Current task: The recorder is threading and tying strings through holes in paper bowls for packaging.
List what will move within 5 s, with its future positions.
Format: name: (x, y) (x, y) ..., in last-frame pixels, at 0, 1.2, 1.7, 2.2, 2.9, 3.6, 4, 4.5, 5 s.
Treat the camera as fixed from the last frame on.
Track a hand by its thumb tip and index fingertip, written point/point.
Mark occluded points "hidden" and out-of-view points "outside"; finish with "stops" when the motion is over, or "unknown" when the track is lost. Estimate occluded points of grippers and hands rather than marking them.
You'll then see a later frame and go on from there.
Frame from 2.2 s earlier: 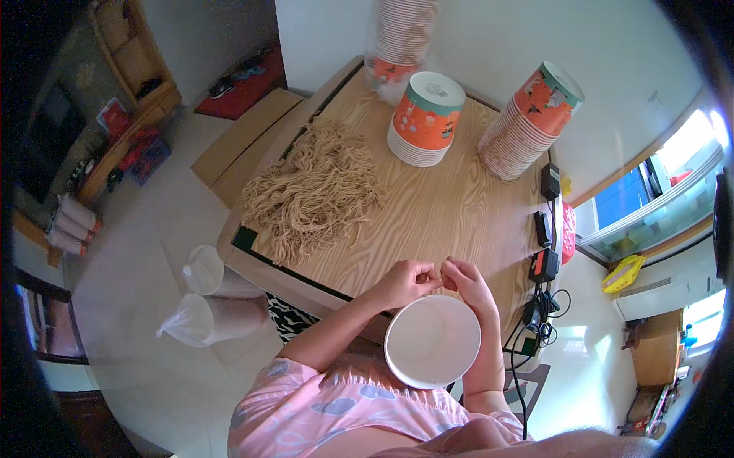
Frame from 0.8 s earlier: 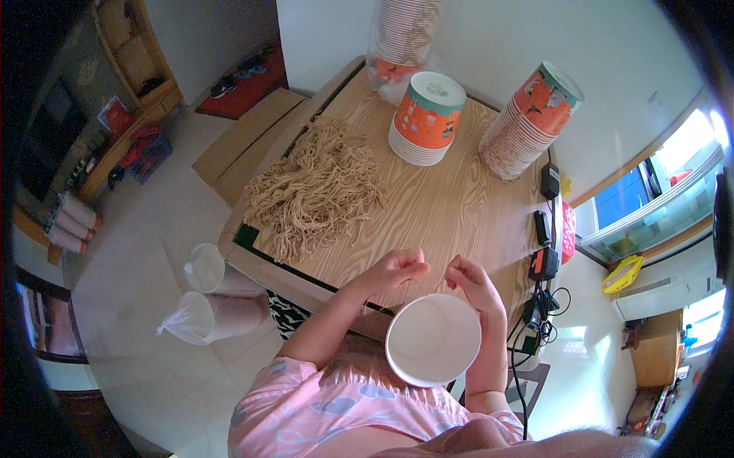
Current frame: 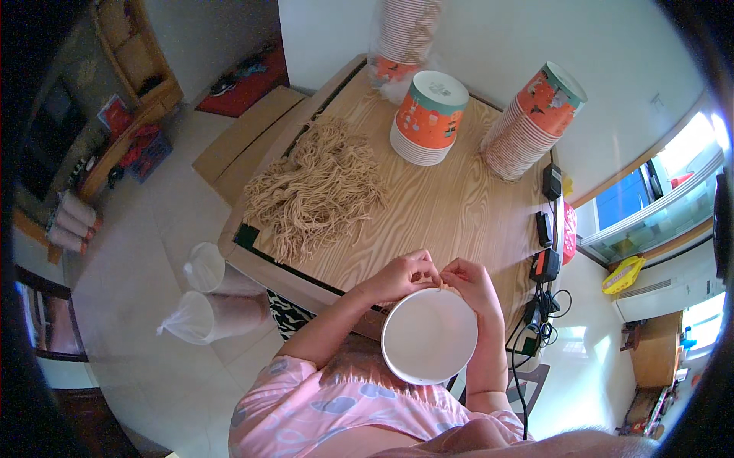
left hand: (435, 288)/(433, 281) (439, 268)/(439, 271) (441, 266)/(441, 271) (440, 264)/(439, 269) (439, 265)/(438, 270) (435, 269)/(440, 271) (436, 268)/(440, 270) (437, 268)/(440, 267) (432, 264)/(434, 264)

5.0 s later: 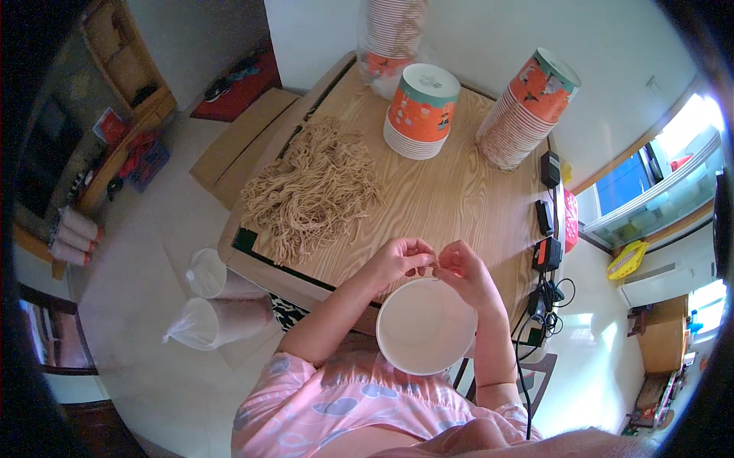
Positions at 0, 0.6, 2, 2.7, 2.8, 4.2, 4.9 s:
orange paper bowl with white interior: (425, 325) (426, 327) (426, 330) (425, 330) (425, 330) (425, 336) (415, 336)
left hand: (432, 259)/(433, 258) (431, 262)/(433, 259) (430, 265)/(429, 267) (433, 267)/(430, 268) (432, 268)/(430, 269) (431, 269)/(430, 276) (432, 273)/(432, 266)
right hand: (436, 271)/(441, 260) (438, 275)/(444, 264) (439, 274)/(441, 271) (439, 275)/(438, 274) stops

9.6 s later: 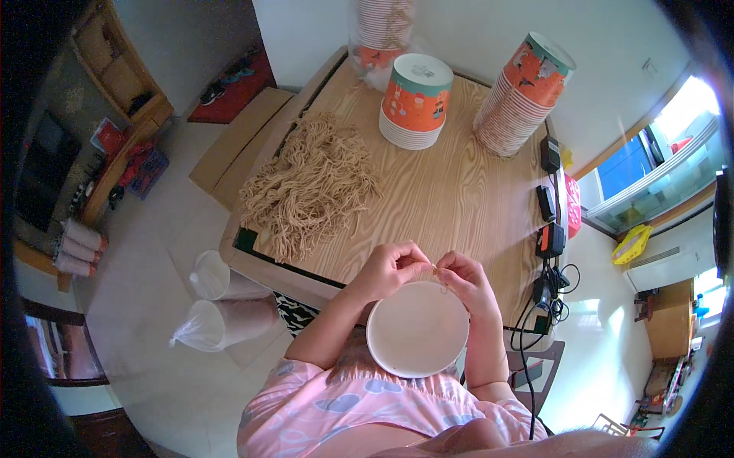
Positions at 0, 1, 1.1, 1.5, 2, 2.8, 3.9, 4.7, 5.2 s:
beige string: (436, 271) (432, 303) (434, 306) (442, 304) (442, 305) (443, 299) stops
left hand: (426, 268)/(424, 267) (426, 296)/(433, 286) (424, 307)/(425, 299) (436, 303)/(436, 295) (437, 292)/(435, 292) (445, 288)/(445, 288) (436, 283)/(432, 284) stops
right hand: (440, 270)/(439, 275) (439, 300)/(442, 296) (440, 307)/(441, 303) (446, 304)/(447, 303) (447, 305)/(448, 305) (442, 302)/(440, 299) (442, 308)/(445, 307) (444, 313)/(448, 308) (434, 334)/(443, 315)

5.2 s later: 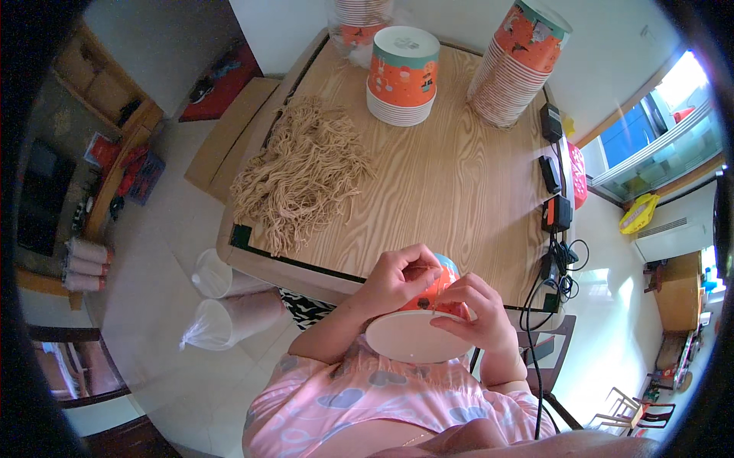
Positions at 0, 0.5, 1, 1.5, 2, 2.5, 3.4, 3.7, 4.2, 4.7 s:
beige string: (439, 283) (439, 285) (435, 286) (435, 283) (433, 276) (444, 259) (435, 289) (433, 297) (438, 288) (440, 285)
left hand: (437, 274)/(434, 273) (436, 274)/(434, 274) (429, 269)/(428, 268) (431, 267)/(428, 266) (420, 251)/(420, 253) (431, 252)/(428, 251) (432, 267)/(431, 267) (424, 287)/(426, 283) (429, 279)/(429, 273) (434, 279)/(429, 271)
right hand: (435, 324)/(443, 303) (439, 318)/(444, 302) (438, 313)/(447, 297) (438, 315)/(444, 302) (437, 312)/(449, 301) (447, 279)/(460, 272) (438, 308)/(445, 296) (436, 309)/(447, 301) (440, 304)/(448, 296) (439, 284)/(441, 283)

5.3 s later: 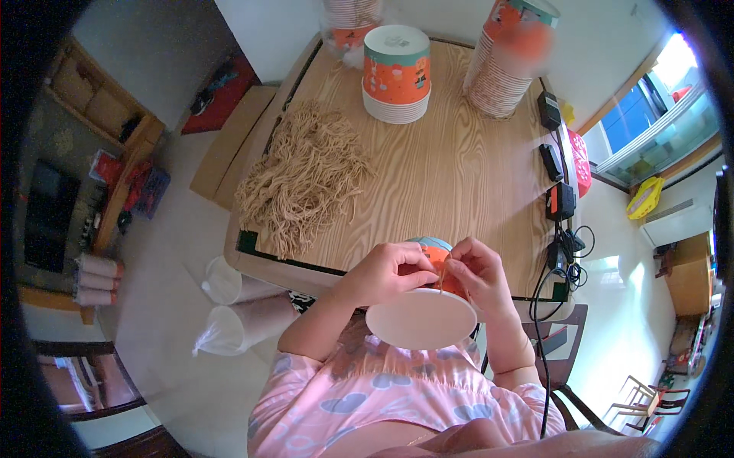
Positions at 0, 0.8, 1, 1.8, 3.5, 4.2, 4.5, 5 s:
orange paper bowl with white interior: (423, 300) (427, 295) (428, 296) (426, 279) (425, 258) stops
beige string: (443, 277) (435, 282) (434, 283) (470, 244) (401, 246) (410, 245) (410, 258) (414, 253)
left hand: (432, 281)/(431, 276) (423, 301)/(431, 291) (422, 304)/(431, 294) (396, 290)/(371, 252) (397, 234)/(401, 224) (406, 250)/(407, 245) (407, 260)/(398, 258) (408, 259)/(409, 250)
right hand: (447, 264)/(451, 265) (438, 277)/(443, 272) (439, 277)/(444, 273) (480, 241)/(478, 246) (416, 265)/(420, 263) (411, 251)/(415, 248) (410, 262)/(410, 260) (413, 257)/(411, 260)

